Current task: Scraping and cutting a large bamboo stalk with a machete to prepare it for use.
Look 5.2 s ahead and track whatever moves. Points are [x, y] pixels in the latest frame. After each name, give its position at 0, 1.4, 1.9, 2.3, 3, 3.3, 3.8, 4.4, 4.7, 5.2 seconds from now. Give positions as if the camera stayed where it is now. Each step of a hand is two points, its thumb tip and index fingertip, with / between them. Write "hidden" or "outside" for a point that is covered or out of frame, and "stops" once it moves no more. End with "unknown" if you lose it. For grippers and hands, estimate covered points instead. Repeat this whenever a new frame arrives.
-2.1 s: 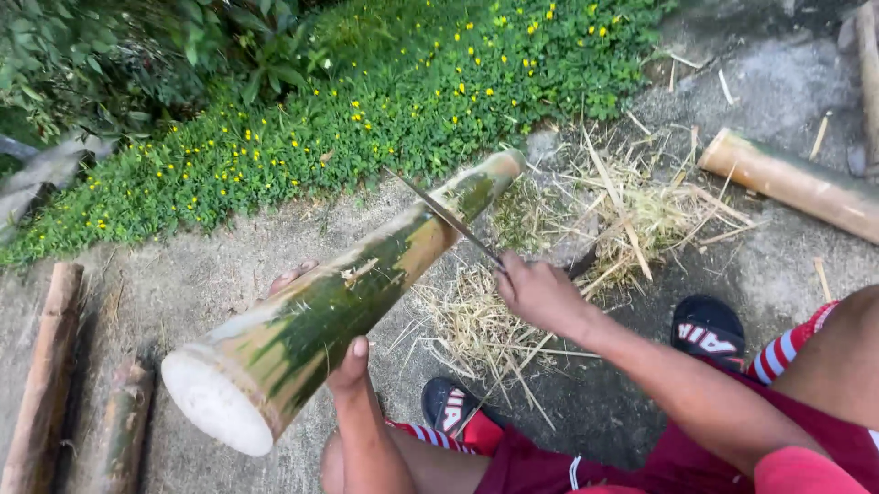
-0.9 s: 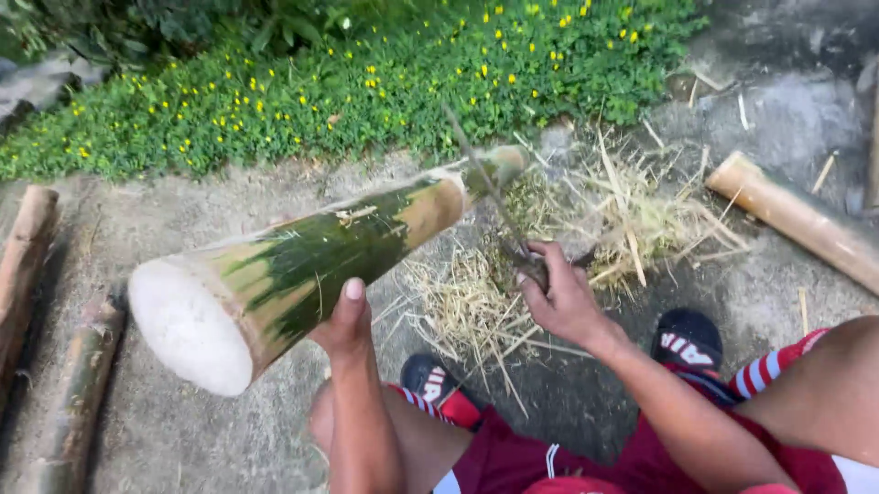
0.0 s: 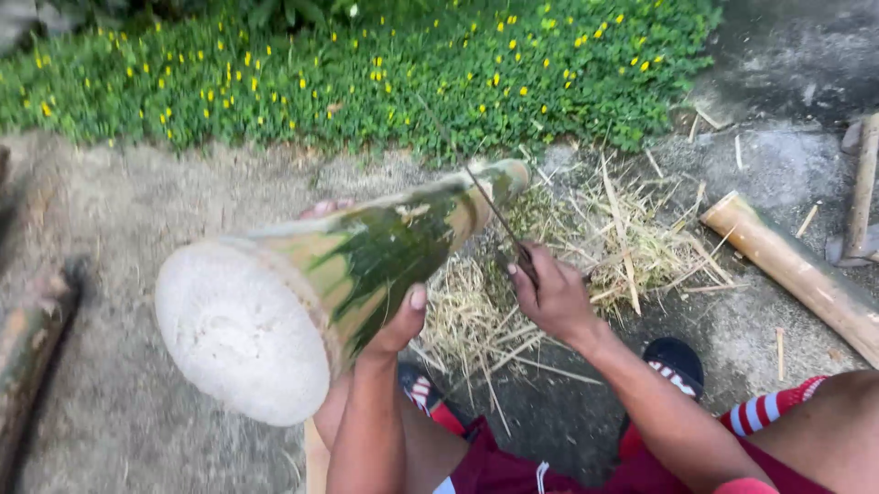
large green partly scraped bamboo stalk: [378, 254] [369, 251] [374, 261] [370, 269] [376, 253] [367, 243] [359, 264] [359, 247] stops
machete: [494, 210] [502, 210] [515, 207] [495, 226] [507, 200] [495, 206] [503, 215] [506, 218] [493, 218] [490, 216]
left hand: [401, 289]/[373, 266] [365, 375]/[351, 355] [405, 285]/[389, 267] [406, 282]/[392, 266] [407, 286]/[396, 275] [403, 291]/[389, 277] [398, 288]/[380, 271] [392, 280]/[368, 268] [397, 282]/[373, 272] [399, 281]/[368, 258]
right hand: [514, 269]/[521, 255] [520, 254]/[526, 251] [534, 266]/[537, 265] [517, 268]/[519, 255] [524, 257]/[522, 258] [512, 261]/[515, 262] [517, 262]/[521, 262] [516, 272]/[520, 261] [515, 272]/[522, 257] [519, 275]/[521, 265]

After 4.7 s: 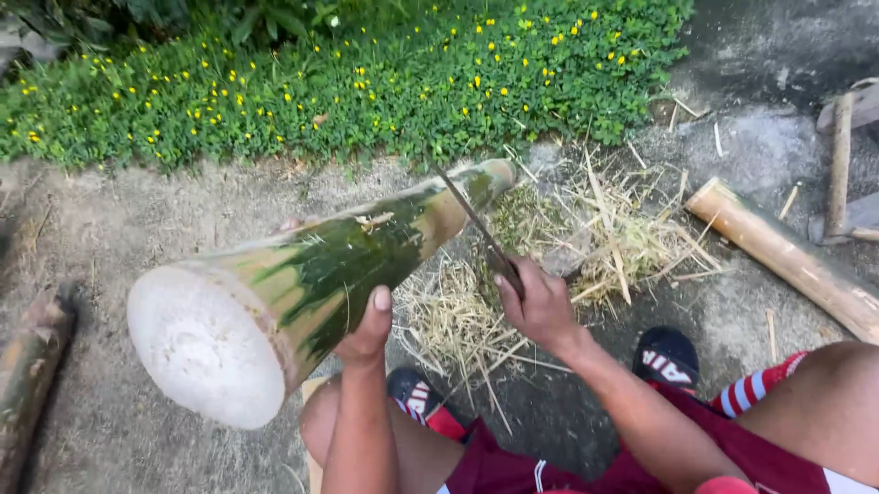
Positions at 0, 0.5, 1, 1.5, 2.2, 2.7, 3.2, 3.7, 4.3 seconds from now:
large green partly scraped bamboo stalk: [350, 261] [352, 258] [330, 253] [319, 263] [316, 248] [346, 247] [362, 259] stops
machete: [475, 220] [474, 218] [499, 231] [504, 212] [529, 236] [476, 236] [479, 214] [493, 227] [487, 221]
left hand: [385, 286]/[362, 278] [387, 285]/[357, 266] [351, 290]/[288, 266] [331, 297]/[278, 275] [302, 298]/[211, 231] [329, 314]/[233, 233] [375, 314]/[261, 240] [385, 313]/[269, 236] [382, 315]/[271, 239]
right hand: [499, 270]/[505, 256] [505, 274]/[507, 265] [512, 275]/[511, 264] [510, 251]/[512, 248] [531, 273]/[521, 276] [498, 291]/[502, 277] [504, 268]/[508, 258] [513, 265]/[513, 263] [506, 269]/[506, 261]

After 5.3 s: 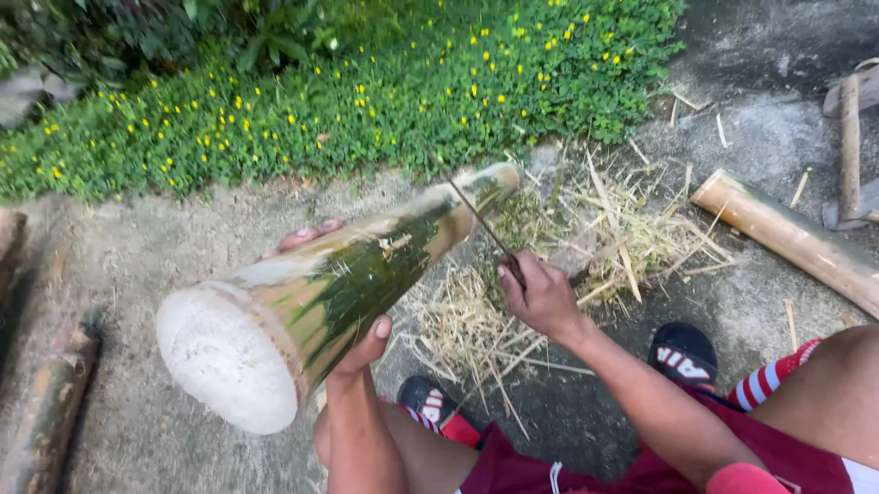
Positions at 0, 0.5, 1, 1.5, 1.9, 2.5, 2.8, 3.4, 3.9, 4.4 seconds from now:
large green partly scraped bamboo stalk: [368, 270] [365, 265] [368, 265] [369, 260] [369, 267] [354, 268] [361, 256] [373, 260] [395, 264] [395, 259]
machete: [481, 220] [495, 226] [488, 219] [493, 227] [486, 221] [492, 202] [502, 225] [421, 239] [432, 234] [420, 241]
left hand: [387, 319]/[267, 253] [387, 318]/[274, 245] [392, 314]/[271, 243] [391, 315]/[275, 246] [386, 318]/[268, 245] [374, 329]/[257, 263] [358, 326]/[263, 241] [389, 334]/[276, 264] [413, 336]/[302, 259] [411, 339]/[309, 268]
right hand: [504, 268]/[507, 259] [510, 257]/[510, 262] [508, 265]/[513, 254] [511, 251]/[514, 250] [508, 271]/[507, 268] [512, 260]/[520, 259] [516, 277]/[519, 277] [477, 297]/[482, 289] [482, 284]/[487, 280] [484, 289]/[487, 279]

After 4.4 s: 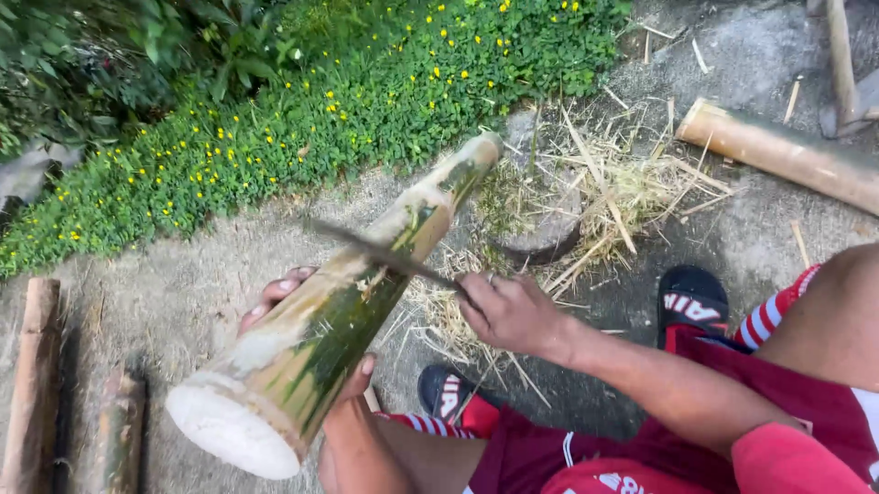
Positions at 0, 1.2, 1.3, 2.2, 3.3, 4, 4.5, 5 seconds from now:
large green partly scraped bamboo stalk: [350, 295] [348, 296] [358, 304] [358, 297] [353, 293] [353, 304] [365, 306] [366, 299]
machete: [394, 261] [420, 245] [419, 266] [433, 246] [453, 223] [444, 220] [414, 273] [405, 264]
left hand: [377, 369]/[266, 320] [379, 364]/[264, 320] [385, 365]/[271, 319] [386, 375]/[272, 320] [378, 374]/[274, 323] [382, 374]/[272, 324] [390, 374]/[289, 320] [392, 381]/[293, 320]
right hand: [465, 296]/[468, 286] [472, 290]/[477, 290] [473, 299]/[479, 301] [485, 296]/[490, 295] [489, 262]/[492, 269] [496, 277]/[497, 280] [482, 309]/[486, 299] [476, 304]/[477, 295]

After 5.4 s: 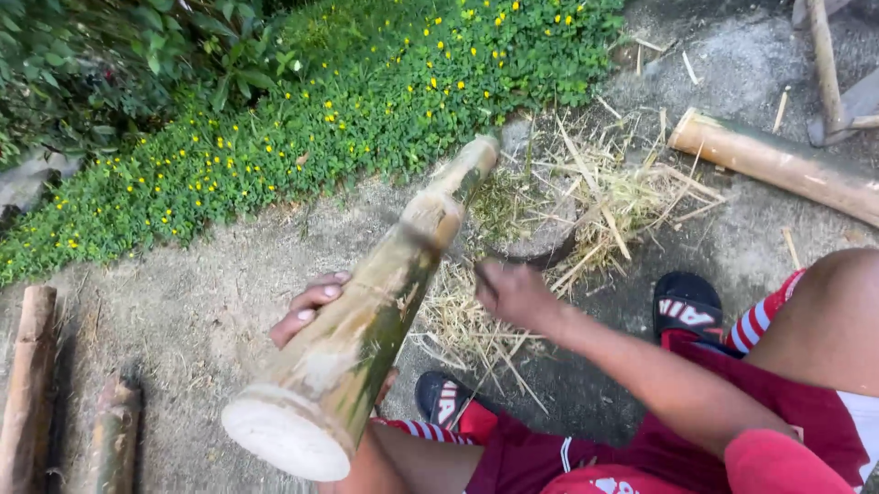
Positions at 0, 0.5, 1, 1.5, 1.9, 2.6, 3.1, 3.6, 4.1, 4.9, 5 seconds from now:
large green partly scraped bamboo stalk: [374, 298] [361, 296] [362, 310] [364, 313] [365, 303] [356, 298] [349, 300] [345, 302] [348, 292] [267, 258] [257, 254]
machete: [429, 244] [415, 261] [451, 234] [424, 272] [440, 241] [448, 206] [417, 243] [429, 221] [455, 188] [439, 273] [445, 268]
left hand: [402, 368]/[306, 312] [388, 373]/[293, 314] [385, 374]/[294, 317] [397, 376]/[300, 322] [390, 384]/[297, 323] [379, 375]/[291, 315] [366, 378]/[278, 316] [364, 373]/[275, 312] [364, 375]/[288, 322] unknown
right hand: [481, 280]/[485, 283] [480, 292]/[482, 280] [502, 277]/[502, 284] [478, 302]/[478, 304] [486, 277]/[485, 278] [497, 247]/[498, 252] [479, 262]/[483, 262] [479, 256]/[477, 249] [502, 224]/[506, 226] [501, 324]/[490, 296] [495, 318]/[487, 287]

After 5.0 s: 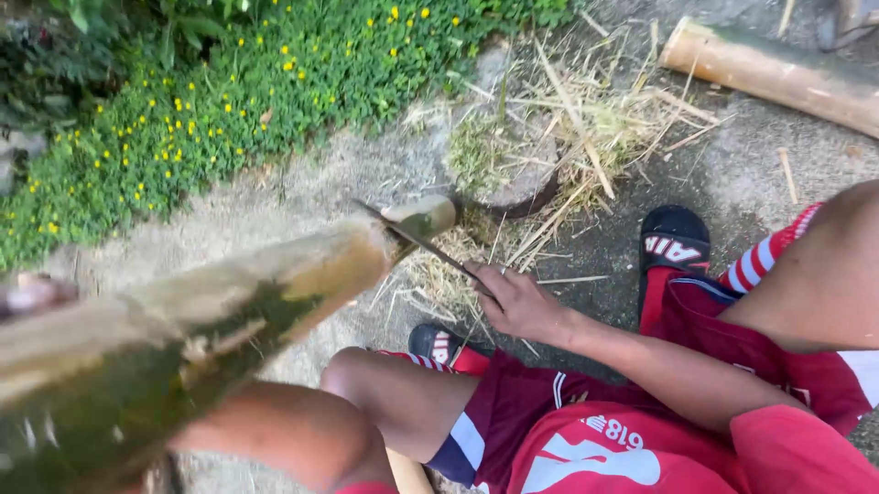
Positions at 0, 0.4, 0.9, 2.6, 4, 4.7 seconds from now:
large green partly scraped bamboo stalk: [219, 247] [175, 232] [198, 295] hidden [144, 275] [222, 279]
machete: [426, 247] [420, 236] [443, 220] [502, 199] [598, 85] [402, 211]
right hand: [479, 295]/[469, 264] [479, 293]/[467, 264] [466, 261]/[474, 257] [522, 240]/[519, 227] [597, 128]/[578, 143] [462, 265]/[458, 242]

